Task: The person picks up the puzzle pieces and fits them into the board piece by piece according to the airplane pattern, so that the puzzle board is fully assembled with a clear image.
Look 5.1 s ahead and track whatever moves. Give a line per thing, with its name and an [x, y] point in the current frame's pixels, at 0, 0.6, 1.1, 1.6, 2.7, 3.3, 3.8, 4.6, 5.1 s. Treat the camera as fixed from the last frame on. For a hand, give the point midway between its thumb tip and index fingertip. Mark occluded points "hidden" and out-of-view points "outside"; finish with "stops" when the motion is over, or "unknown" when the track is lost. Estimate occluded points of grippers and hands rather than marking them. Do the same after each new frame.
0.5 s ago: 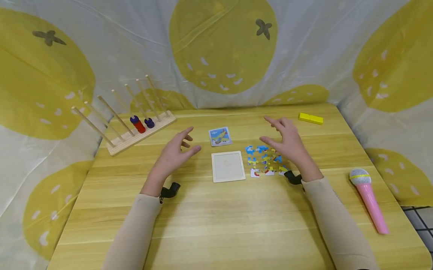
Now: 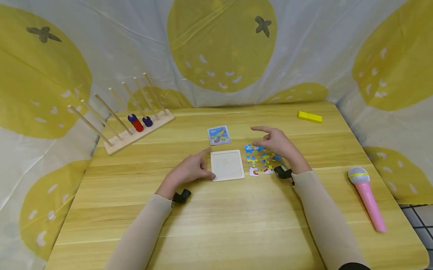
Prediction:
blue corner puzzle piece with cloud: [249, 149] [249, 149] [249, 148] [246, 147] [217, 158] stops
right hand: [247, 136] [245, 146] [246, 147] [244, 147] [214, 158] [239, 143] [263, 143] [260, 147] [259, 147]

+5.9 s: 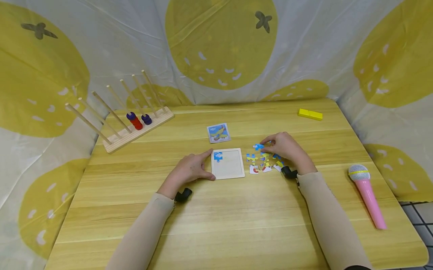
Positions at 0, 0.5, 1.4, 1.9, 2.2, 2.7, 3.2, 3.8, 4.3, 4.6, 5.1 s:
blue sky edge puzzle piece: [258, 146] [257, 146] [228, 154] [226, 154] [225, 155] [226, 154] [225, 153] [225, 153] [228, 155] stops
right hand: [257, 149] [256, 147] [225, 150] [221, 155] [219, 157] [219, 156] [218, 156] [220, 154] [236, 142] [271, 136] [273, 142]

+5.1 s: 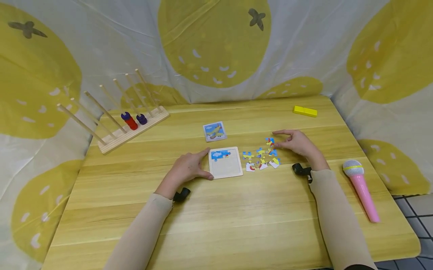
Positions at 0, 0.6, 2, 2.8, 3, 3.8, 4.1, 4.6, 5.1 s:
corner puzzle piece with red airplane tail: [271, 142] [270, 142] [233, 153] stops
right hand: [269, 139] [268, 141] [230, 153] [226, 156] [226, 156] [247, 154] stops

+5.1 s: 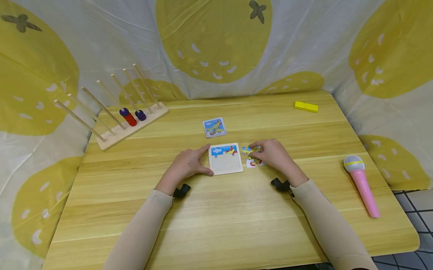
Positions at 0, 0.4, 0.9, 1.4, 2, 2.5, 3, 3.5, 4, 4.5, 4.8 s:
puzzle piece with yellow airplane nose: [248, 151] [248, 150] [240, 149] [218, 158] stops
right hand: [245, 152] [244, 152] [238, 151] [214, 159] [214, 160] [213, 160] [211, 162] [232, 145] [260, 147] stops

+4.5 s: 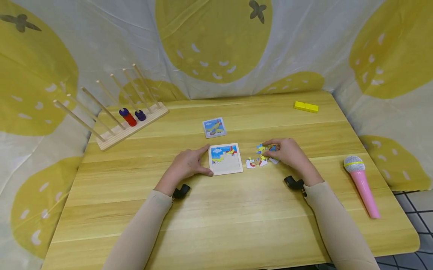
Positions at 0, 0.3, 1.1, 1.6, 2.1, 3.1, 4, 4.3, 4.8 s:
puzzle piece with yellow airplane body: [261, 149] [261, 149] [255, 148] [225, 158] stops
right hand: [259, 150] [259, 150] [253, 149] [222, 158] [221, 158] [266, 141] [272, 148] [271, 148] [267, 147]

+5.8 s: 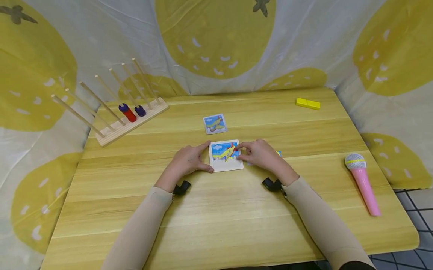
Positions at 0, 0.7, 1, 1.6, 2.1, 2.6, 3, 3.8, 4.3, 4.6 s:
white corner puzzle piece with red mark: [252, 160] [252, 160] [252, 160] [252, 160] [251, 160] [252, 160] [251, 159] [221, 163] [218, 165] [217, 164]
right hand: [231, 156] [227, 157] [228, 155] [249, 160] [249, 161] [249, 161] [249, 161] [220, 164] [215, 166] [213, 165]

